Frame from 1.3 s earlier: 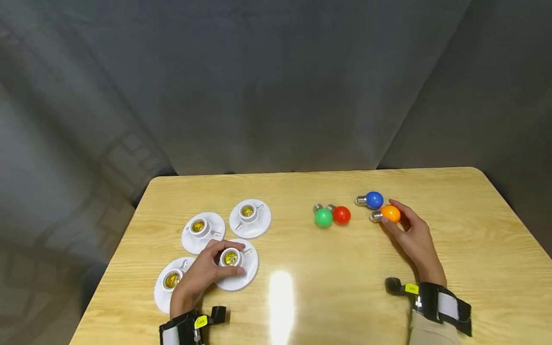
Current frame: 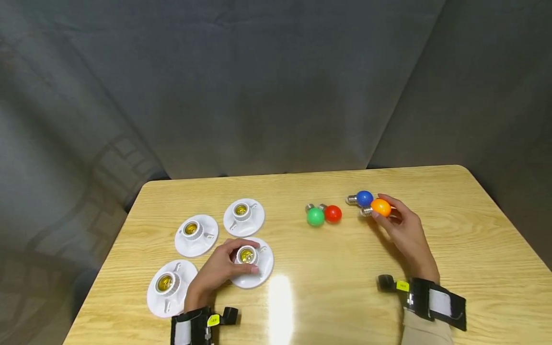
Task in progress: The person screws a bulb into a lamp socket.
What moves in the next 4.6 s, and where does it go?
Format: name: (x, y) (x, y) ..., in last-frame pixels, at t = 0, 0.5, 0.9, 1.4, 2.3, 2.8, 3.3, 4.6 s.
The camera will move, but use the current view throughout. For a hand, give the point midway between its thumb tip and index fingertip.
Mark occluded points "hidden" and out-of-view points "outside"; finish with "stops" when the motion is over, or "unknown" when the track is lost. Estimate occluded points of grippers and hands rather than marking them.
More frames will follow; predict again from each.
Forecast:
orange light bulb: (379, 208) (375, 205) (363, 202) (347, 202) (310, 208) (313, 207) (310, 209) (295, 222)
white lamp socket: (250, 261) (256, 259) (259, 257) (269, 255) (279, 252) (283, 251) (285, 250) (289, 249)
left hand: (260, 260) (264, 258) (266, 256) (275, 254) (283, 252) (286, 250) (289, 251) (293, 246)
right hand: (383, 205) (379, 202) (364, 200) (348, 200) (309, 208) (313, 207) (308, 211) (293, 223)

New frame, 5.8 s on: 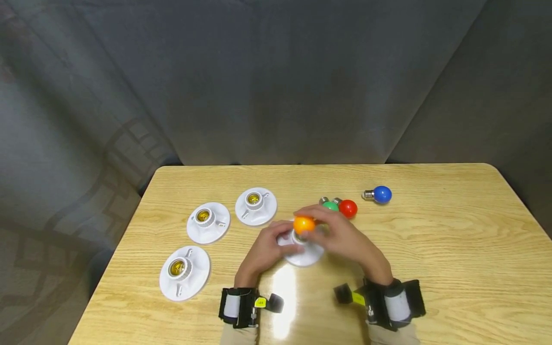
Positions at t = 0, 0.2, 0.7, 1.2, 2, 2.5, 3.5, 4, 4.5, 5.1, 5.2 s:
right hand: (301, 228) (300, 230) (300, 232) (299, 231) (307, 222) (329, 235) (302, 228) (300, 229) (299, 231) (301, 226) (301, 226)

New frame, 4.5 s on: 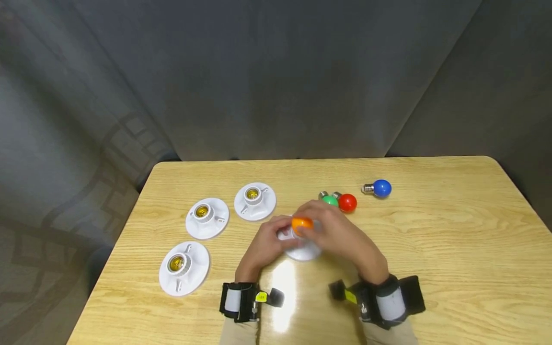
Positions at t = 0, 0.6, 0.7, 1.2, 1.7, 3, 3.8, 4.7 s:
right hand: (299, 226) (300, 221) (300, 222) (301, 214) (305, 216) (300, 224) (301, 215) (303, 227)

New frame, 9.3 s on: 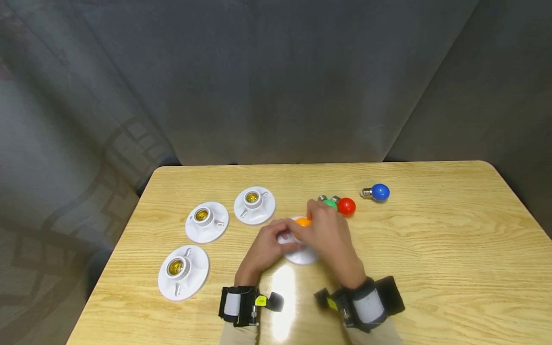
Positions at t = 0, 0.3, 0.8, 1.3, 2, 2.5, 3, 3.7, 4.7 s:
right hand: (301, 224) (303, 224) (300, 230) (298, 230) (299, 229) (299, 228) (292, 227) (296, 237) unknown

